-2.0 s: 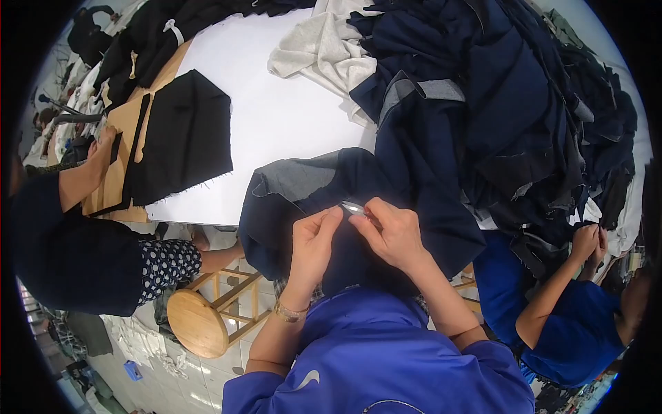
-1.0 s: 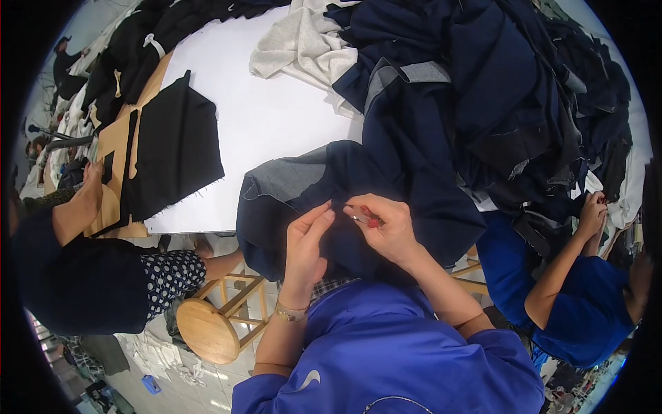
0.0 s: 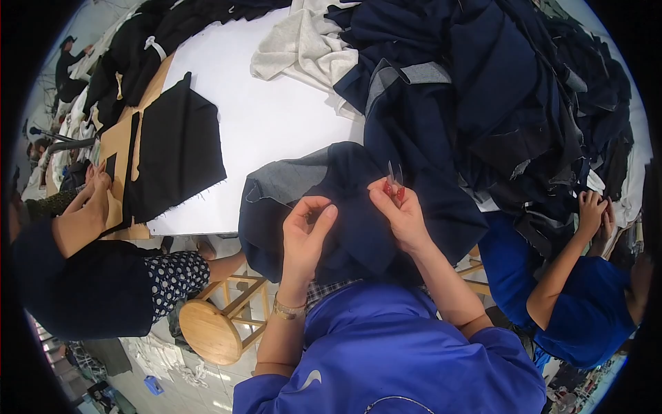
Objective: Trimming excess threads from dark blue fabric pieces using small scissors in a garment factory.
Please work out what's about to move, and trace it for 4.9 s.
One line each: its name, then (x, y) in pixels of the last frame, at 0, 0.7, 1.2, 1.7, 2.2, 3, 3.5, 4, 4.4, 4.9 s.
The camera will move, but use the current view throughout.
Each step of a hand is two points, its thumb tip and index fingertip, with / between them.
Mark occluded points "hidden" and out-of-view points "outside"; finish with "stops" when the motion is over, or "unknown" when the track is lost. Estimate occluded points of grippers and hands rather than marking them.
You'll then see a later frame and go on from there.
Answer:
small red-handled thread snips: (395, 184) (376, 207) (373, 209) (398, 178) (389, 183) (373, 200) (397, 181) (390, 188) (413, 171) (376, 210)
left hand: (332, 209)/(330, 203) (321, 209)/(326, 205) (343, 222)/(339, 210) (335, 220)/(339, 210) (334, 220)/(341, 205) (359, 234)/(327, 176) (351, 213)/(351, 200) (350, 215)/(344, 199) (343, 216)/(340, 206) (347, 217)/(345, 203)
right hand: (373, 191)/(369, 197) (351, 219)/(347, 208) (351, 204)/(355, 197) (375, 179)/(378, 183) (369, 179)/(373, 178) (341, 220)/(369, 215) (370, 198)/(386, 196) (357, 210)/(381, 197) (382, 177)/(400, 179) (356, 207)/(362, 202)

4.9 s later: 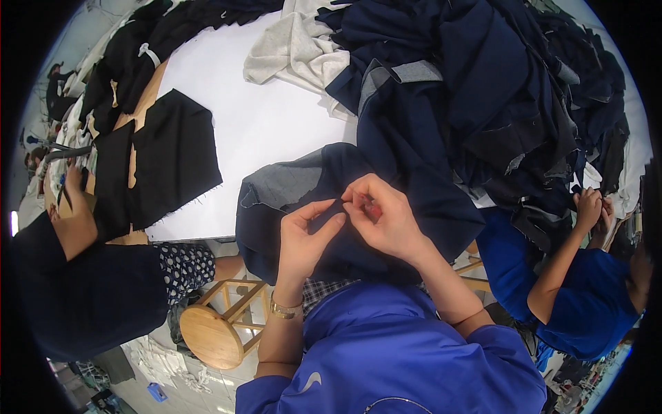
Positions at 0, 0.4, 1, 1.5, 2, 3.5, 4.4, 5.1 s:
small red-handled thread snips: (370, 209) (382, 196) (357, 219) (389, 186) (364, 212) (430, 187) (403, 189) (438, 163)
dark blue fabric piece with gray facing: (355, 191) (351, 194) (355, 185) (353, 196) (348, 192) (365, 210) (366, 208) (342, 216)
left hand: (342, 218)/(340, 204) (335, 218)/(336, 205) (335, 216)/(337, 203) (335, 218)/(338, 206) (340, 219)/(340, 205) (299, 233)/(304, 223) (342, 218)/(345, 217) (114, 293)/(103, 293)
right hand: (350, 207)/(356, 201) (366, 190)/(370, 183) (349, 213)/(344, 201) (367, 195)/(370, 188) (355, 210)/(358, 201) (400, 199)/(402, 195) (385, 202)/(394, 195) (426, 161)/(441, 166)

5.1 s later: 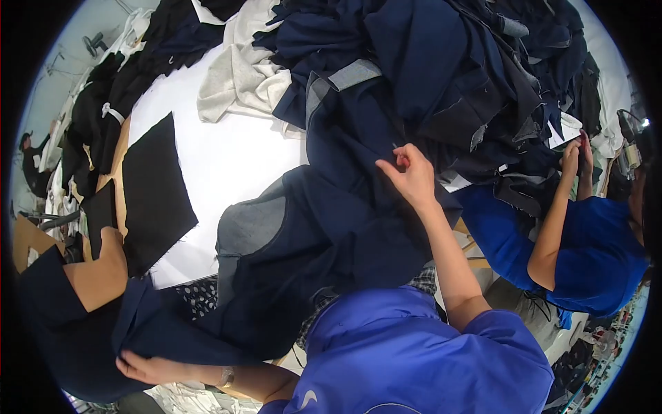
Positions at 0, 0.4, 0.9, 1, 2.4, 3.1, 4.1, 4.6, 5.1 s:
small red-handled thread snips: (400, 157) (377, 215) (372, 250) (374, 242) (411, 229) (380, 72) (445, 119) (420, 157) (393, 187)
dark blue fabric piece with gray facing: (316, 233) (326, 225) (308, 216) (303, 220) (326, 228) (334, 203) (330, 201) (330, 211) (307, 211)
left hand: (127, 344)/(118, 346) (286, 179)/(271, 170) (212, 189)/(212, 186) (196, 199)/(197, 196) (215, 219)/(204, 216) (322, 182)/(320, 178) (349, 200)/(340, 173) (309, 183)/(299, 177) (355, 209)/(348, 206)
right hand: (388, 159)/(404, 160) (362, 213)/(367, 212) (357, 256)/(366, 249) (363, 249)/(374, 241) (410, 231)/(416, 227) (352, 87)/(360, 86) (397, 118)/(424, 141) (393, 160)/(410, 174) (368, 194)/(386, 203)

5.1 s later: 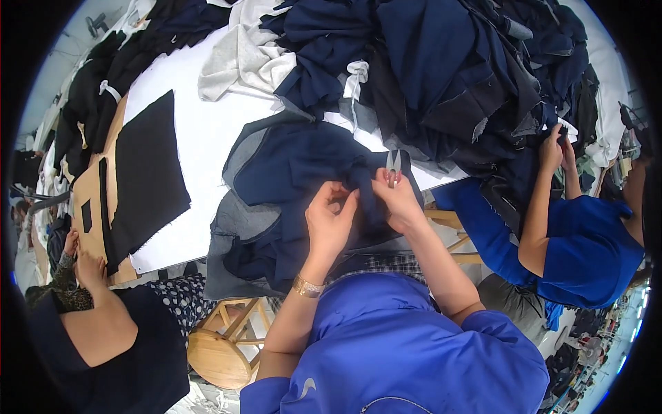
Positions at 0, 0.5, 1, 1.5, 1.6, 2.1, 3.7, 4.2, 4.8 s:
small red-handled thread snips: (393, 172) (377, 181) (432, 148) (437, 149) (436, 149) (434, 160) (449, 218) (461, 214) (470, 11)
dark blue fabric piece with gray facing: (305, 191) (299, 193) (311, 185) (310, 189) (310, 189) (321, 191) outside (544, 24) (544, 24)
dark blue fabric piece with gray facing: hidden hidden hidden hidden hidden hidden hidden (495, 36) (442, 11)
left hand: (354, 192)/(347, 189) (355, 196)/(341, 186) (355, 205)/(339, 189) (347, 209)/(342, 195) (343, 207)/(340, 196) (324, 216)/(295, 189) unknown
right hand: (368, 178)/(386, 187) (351, 186)/(377, 192) (395, 141)/(414, 160) (403, 138)/(420, 161) (403, 139)/(420, 162) (413, 147)/(428, 165) (438, 216)/(439, 216) (448, 207)/(450, 209) (472, 21)/(476, 21)

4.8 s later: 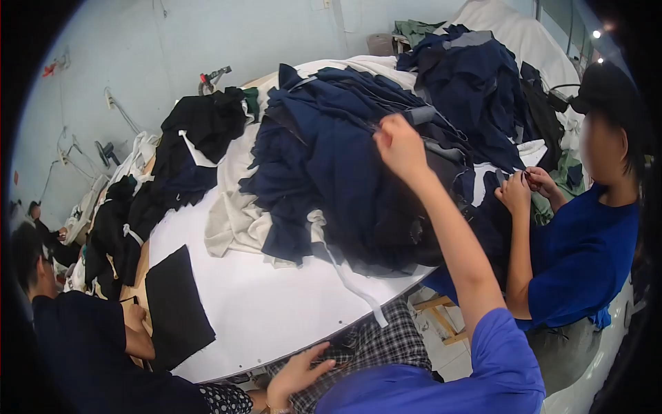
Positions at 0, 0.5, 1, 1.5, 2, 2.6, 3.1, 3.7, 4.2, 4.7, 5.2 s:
small red-handled thread snips: (374, 128) (363, 174) (349, 230) (457, 253) (374, 229) (377, 289) (377, 331) (349, 287) (254, 327) (295, 300) (342, 265)
dark blue fabric piece with gray facing: (352, 145) (336, 148) (343, 158) (275, 141) (283, 270) (311, 294) (319, 344) (309, 351) (293, 360) (279, 316) (317, 315)
left hand: (334, 363)/(325, 346) (301, 346)/(293, 328) (341, 142)/(354, 156) (101, 127)/(117, 106) (212, 375)/(204, 365) (221, 370)/(210, 367) outside/(193, 406) outside/(308, 398) (379, 363)/(358, 379) (281, 374)/(267, 388) (279, 330)/(279, 320)
right hand: (379, 137)/(383, 134) (351, 101)/(350, 100) (354, 222)/(359, 220) (430, 223)/(441, 250) (344, 218)/(365, 234) (327, 263)/(338, 266) (357, 341)/(366, 342) (339, 295)/(348, 289) (259, 335)/(260, 324) (314, 276)/(315, 276) (321, 274)/(336, 279)

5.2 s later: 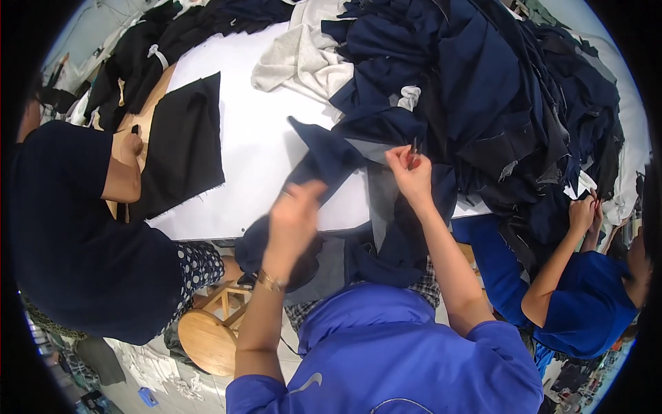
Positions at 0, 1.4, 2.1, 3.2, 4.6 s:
small red-handled thread snips: (414, 155) (456, 166) (405, 170) (373, 198) (370, 192)
dark blue fabric piece with gray facing: (362, 197) (383, 193) (380, 207) (371, 211) (367, 210)
left hand: (312, 198)/(320, 186) (353, 175)/(350, 170) (346, 187)/(350, 187) (342, 187)/(353, 185) (353, 195)/(357, 188)
right hand: (386, 153)/(400, 166) (423, 155)/(434, 138) (376, 178)/(398, 187) (372, 204)/(360, 182) (378, 190)/(361, 172)

